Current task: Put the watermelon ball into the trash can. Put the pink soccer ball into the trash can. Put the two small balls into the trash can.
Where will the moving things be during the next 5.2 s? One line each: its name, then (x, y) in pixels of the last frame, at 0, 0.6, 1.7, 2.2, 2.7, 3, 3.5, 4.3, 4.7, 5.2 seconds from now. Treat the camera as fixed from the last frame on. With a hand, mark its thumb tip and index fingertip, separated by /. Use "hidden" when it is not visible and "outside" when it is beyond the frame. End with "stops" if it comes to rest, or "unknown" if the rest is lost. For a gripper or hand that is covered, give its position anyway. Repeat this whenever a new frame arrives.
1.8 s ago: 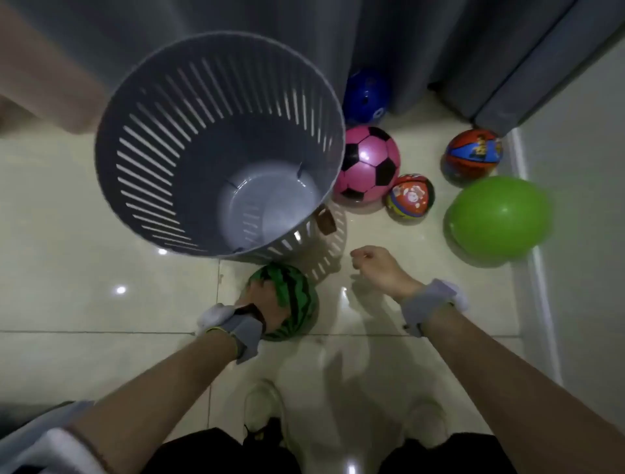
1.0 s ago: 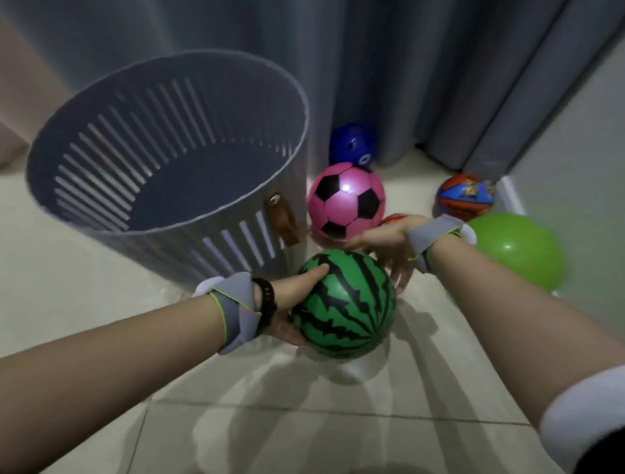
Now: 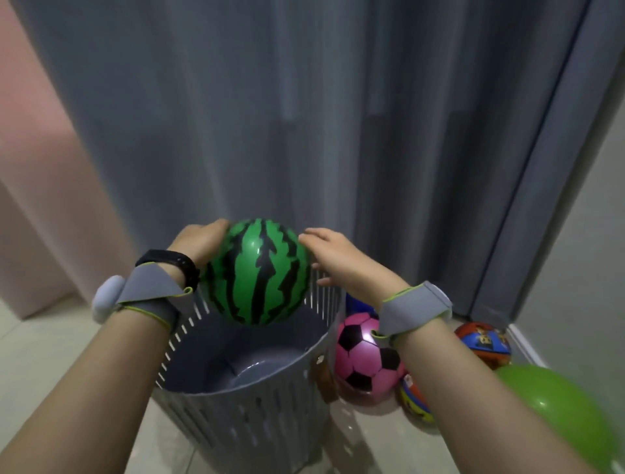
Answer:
green watermelon ball: (256, 271) hidden (253, 344) (253, 344) (253, 344) hidden hidden hidden hidden hidden
pink soccer ball: (369, 354) (369, 354) (352, 394) (378, 270) (251, 241) (257, 329) stops
small multicolored cartoon ball: (417, 399) (417, 399) (417, 399) (417, 399) (417, 399) (417, 399) (417, 399) (392, 383) (378, 383) (372, 248)
small orange and blue basketball: (482, 346) (482, 346) (482, 346) (482, 346) (482, 346) (482, 346) (482, 346) (461, 354) (437, 362) (432, 220)
left hand: (229, 221)/(225, 246) (339, 317)/(350, 280) (353, 372)/(316, 371) (378, 263)/(347, 243) (222, 213)/(216, 227) (301, 249)/(285, 234) (405, 347)/(394, 328) (409, 411)/(398, 362) (397, 402)/(377, 360) (394, 266)/(356, 221)
right hand: (300, 236)/(301, 231) (379, 340)/(376, 325) (383, 365)/(393, 365) (418, 253)/(416, 250) (290, 235)/(285, 221) (336, 260)/(324, 254) (449, 340)/(444, 340) (442, 363)/(452, 334) (426, 383)/(433, 341) (417, 226)/(472, 214)

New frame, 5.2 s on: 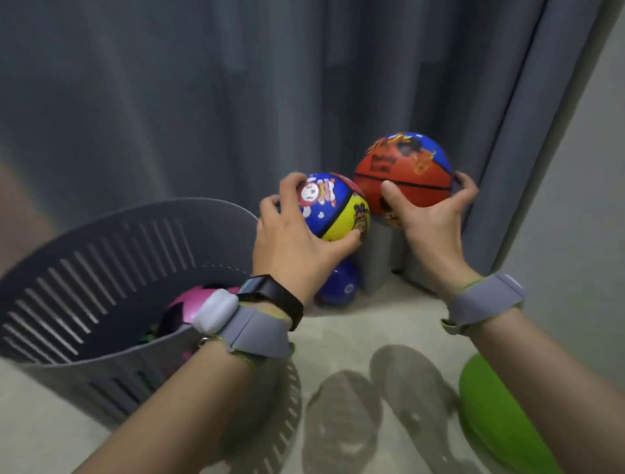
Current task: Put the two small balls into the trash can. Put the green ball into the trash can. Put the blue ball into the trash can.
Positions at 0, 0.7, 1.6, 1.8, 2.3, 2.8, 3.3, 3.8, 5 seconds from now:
small multicolored cartoon ball: (330, 208) hidden hidden hidden (124, 336) (124, 336) (124, 336) hidden hidden
small orange and blue basketball: (404, 178) (186, 276) (186, 276) (186, 276) (186, 276) (186, 276) (186, 276) hidden hidden
large light green ball: (513, 410) (513, 410) (483, 398) (423, 403) (378, 333) (230, 157) (186, 230) stops
blue number ball: (337, 282) (337, 282) (337, 282) (337, 282) (337, 282) (337, 282) (337, 282) (331, 279) (332, 335)
left hand: (360, 232)/(311, 178) (183, 245)/(142, 206) (394, 377)/(382, 341) (379, 370)/(361, 351) (355, 305)/(330, 301) (141, 136)/(144, 135) (285, 241)/(262, 222) (267, 252)/(259, 244) (265, 254)/(250, 242)
right hand: (386, 184)/(449, 170) (251, 242)/(254, 202) (469, 334)/(470, 319) (459, 342)/(469, 337) (416, 297)/(409, 299) (275, 193)/(303, 139) (321, 253)/(320, 228) (337, 298)/(342, 281) (340, 337)/(348, 342)

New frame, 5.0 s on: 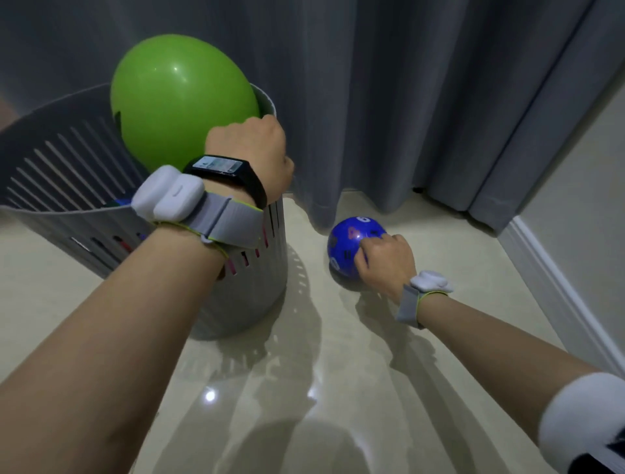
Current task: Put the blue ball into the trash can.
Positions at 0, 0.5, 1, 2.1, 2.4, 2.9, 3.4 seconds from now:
blue number ball: (355, 248) (354, 332) (364, 217) (90, 146) (213, 136) (448, 120) (448, 120)
gray slotted trash can: (161, 215) (161, 215) (161, 215) (195, 228) (279, 221) (428, 207) (482, 182)
left hand: (284, 144)/(264, 130) (337, 295)/(313, 273) (374, 188)/(332, 161) (4, 152)/(35, 138) (130, 138)/(157, 115) (357, 109)/(353, 97) (488, 113)/(469, 89)
right hand: (363, 251)/(370, 257) (369, 289)/(371, 290) (399, 172)/(386, 170) (188, 199)/(127, 101) (296, 208)/(262, 84) (496, 195)/(529, 58) (615, 162)/outside

